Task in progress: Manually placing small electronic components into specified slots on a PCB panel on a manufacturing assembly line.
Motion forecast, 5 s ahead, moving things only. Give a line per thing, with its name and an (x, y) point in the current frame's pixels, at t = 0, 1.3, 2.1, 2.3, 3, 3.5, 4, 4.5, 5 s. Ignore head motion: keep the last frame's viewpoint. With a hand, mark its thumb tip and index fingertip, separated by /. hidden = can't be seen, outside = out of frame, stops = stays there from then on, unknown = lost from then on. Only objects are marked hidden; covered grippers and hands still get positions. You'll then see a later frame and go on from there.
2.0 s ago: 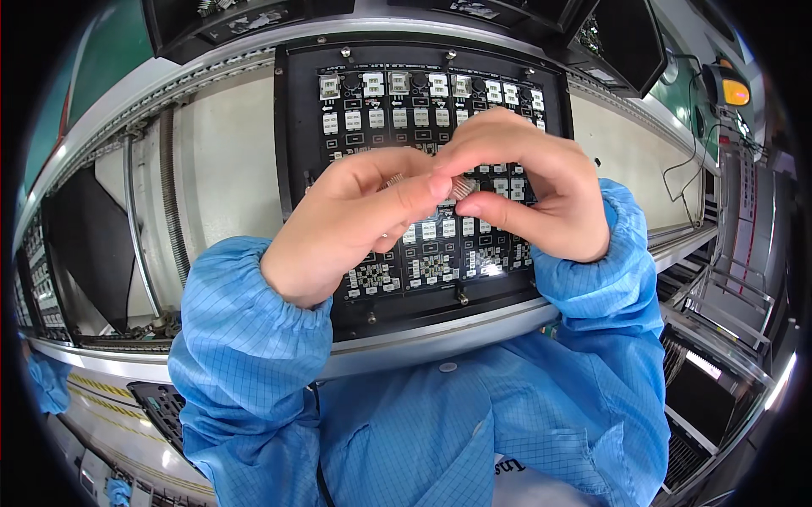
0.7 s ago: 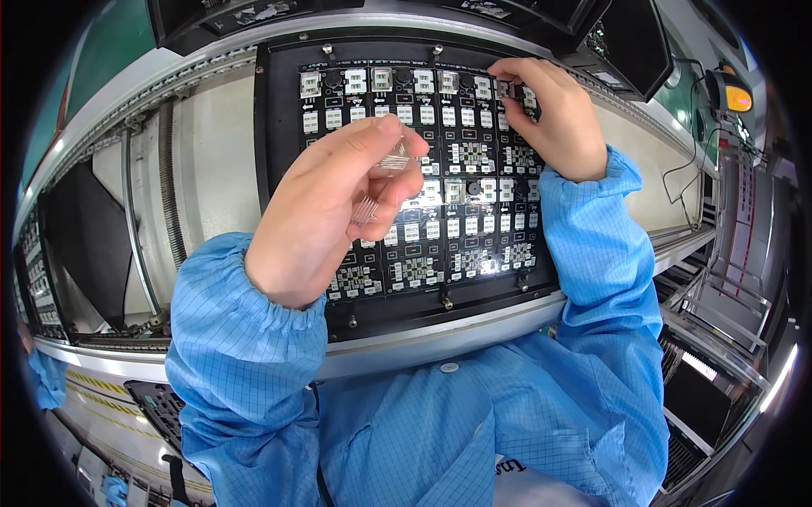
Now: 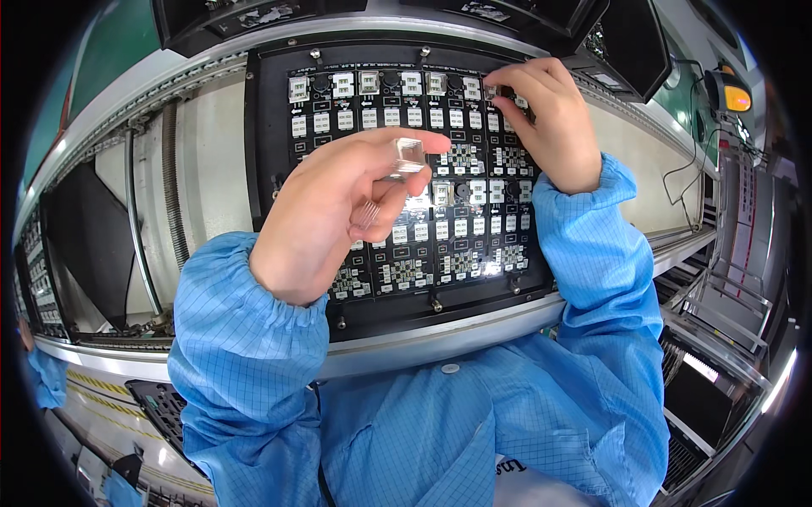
black carrier tray with populated PCB panel: (400, 181) (400, 181) (400, 181) (400, 181) (393, 178) (379, 180) (386, 176) stops
silver multi-pin connector: (491, 90) (473, 86) stops
silver multi-pin connector: (409, 155) (466, 171) (480, 161) (496, 162) (525, 180) (466, 190) (471, 192) (472, 195) (485, 189)
silver multi-pin connector: (368, 213) (413, 131) hidden hidden hidden hidden hidden hidden hidden
left hand: (391, 139)/(435, 144) (402, 133)/(421, 122) (462, 206)/(488, 186) (448, 193)/(473, 183) (230, 89)/(225, 86) (215, 97)/(219, 92) (222, 95)/(224, 91) unknown
right hand: (505, 99)/(495, 79) (482, 190)/(483, 177) (501, 155)/(482, 138) (512, 155)/(501, 146) (539, 195)/(522, 179) (487, 204)/(463, 171) (488, 203)/(465, 173) (484, 205)/(463, 180) (493, 200)/(486, 172)

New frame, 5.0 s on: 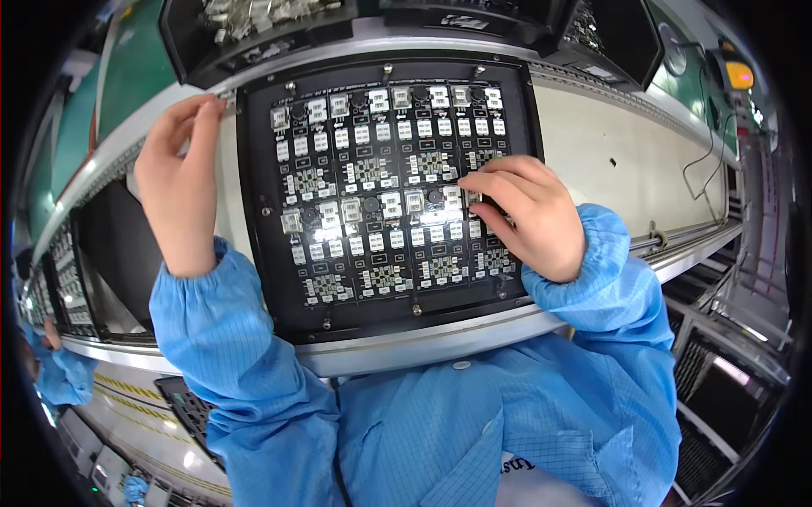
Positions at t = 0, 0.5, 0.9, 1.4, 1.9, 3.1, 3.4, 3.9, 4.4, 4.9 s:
black carrier tray with populated PCB panel: (391, 189) (391, 189) (390, 188) (275, 219) (111, 258) stops
black slotted carrier tray: (188, 411) (210, 418) (219, 421) (225, 423) (227, 482) (586, 217) (568, 170) (611, 170) (672, 217) (672, 217)
silver multi-pin connector: (472, 196) (511, 209) hidden hidden hidden hidden hidden hidden hidden hidden
left hand: (211, 106)/(215, 100) outside unknown
right hand: (483, 206)/(471, 181) (539, 193)/(539, 168) (555, 145)/(564, 125) (409, 189)/(420, 148) (349, 260)/(318, 200) (687, 233)/(666, 244) (660, 173)/(641, 187) (721, 218)/(738, 211) (725, 356)/(735, 362) (724, 365)/(722, 363)

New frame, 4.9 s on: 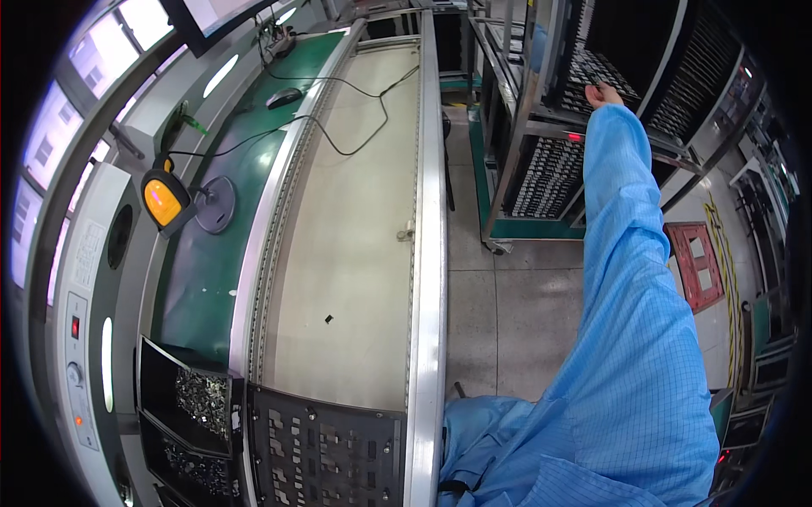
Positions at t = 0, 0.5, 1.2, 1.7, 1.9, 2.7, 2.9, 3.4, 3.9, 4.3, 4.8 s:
black slotted carrier tray: (327, 461) (327, 461) (310, 482) outside outside outside outside outside outside (277, 499) outside
black PCB panel: (599, 74) (596, 110) (629, 151) (235, 388) outside outside outside (230, 394) (206, 416) (199, 408) outside
right hand: (596, 81)/(593, 84) (598, 109)/(595, 113) (628, 194)/(626, 178) (380, 447)/(359, 425) outside outside (311, 501)/(284, 499) (280, 409)/(272, 386) (253, 423)/(242, 403) (242, 411)/(241, 400) (326, 485)/(313, 463)

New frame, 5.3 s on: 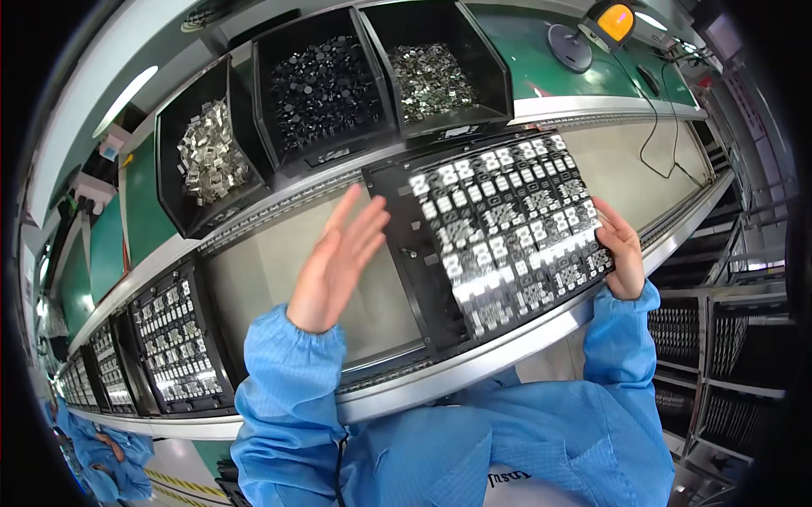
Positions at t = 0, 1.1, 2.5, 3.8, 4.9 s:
black PCB panel: (520, 228) (465, 244) stops
left hand: (333, 223)/(364, 191) (429, 347)/(425, 305) (402, 205)/(390, 171) (373, 229)/(373, 199) (366, 233)/(352, 200)
right hand: (597, 230)/(588, 199) (521, 295)/(513, 261) (573, 269)/(573, 243) (493, 155)/(494, 142) (467, 136)/(463, 120)

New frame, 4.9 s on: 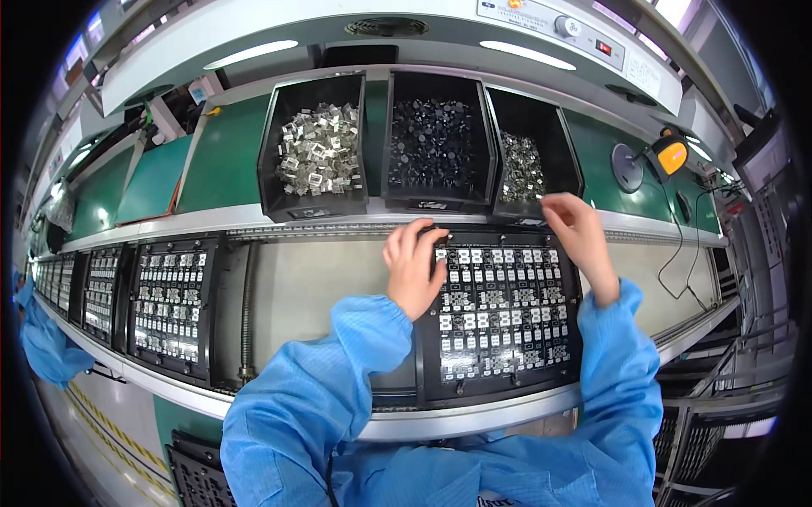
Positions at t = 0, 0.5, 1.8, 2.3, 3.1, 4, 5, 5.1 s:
round black component: hidden hidden (416, 259) (417, 255) (468, 240) (482, 252) stops
small metal component: hidden hidden hidden hidden hidden (525, 187) (489, 308) (489, 312)
left hand: (440, 265)/(445, 234) (471, 134)/(480, 98) (412, 262)/(418, 255) (414, 259)/(424, 252) (456, 241)/(464, 238) (427, 241)/(450, 216) (446, 191)/(451, 185) (443, 190)/(448, 185)
right hand: (542, 217)/(542, 204) (514, 177)/(513, 171) (468, 256)/(463, 248) (458, 260)/(453, 245) (530, 188)/(523, 181) (535, 193)/(526, 187) (496, 312)/(491, 303) (495, 317)/(491, 307)

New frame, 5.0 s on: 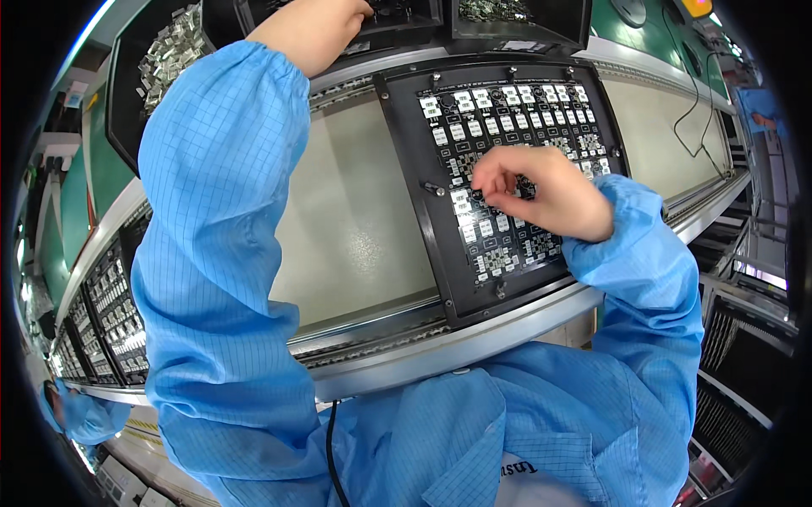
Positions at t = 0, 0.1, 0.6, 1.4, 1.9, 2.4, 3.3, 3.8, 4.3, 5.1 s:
round black component: hidden hidden hidden hidden (456, 195) (455, 192) hidden hidden hidden (406, 223)
small metal component: hidden hidden hidden (455, 14) hidden hidden (543, 37) (538, 42) (464, 99) (433, 114)
left hand: (351, 22)/(360, 13) (348, 24)/(357, 16) (346, 17)/(348, 10) (445, 152)/(468, 131) (453, 203)/(478, 187) (451, 189)/(479, 175) (437, 195)/(499, 168) (430, 206)/(489, 179) (411, 205)/(458, 182) (335, 21)/(328, 19)
right hand: (492, 199)/(481, 186) (491, 207)/(482, 192) (480, 210)/(473, 195) (484, 22)/(478, 13) (521, 5)/(516, 0) (560, 35)/(555, 29) (558, 44)/(555, 35) (553, 50)/(550, 39) (476, 106)/(472, 97) (443, 111)/(440, 105)

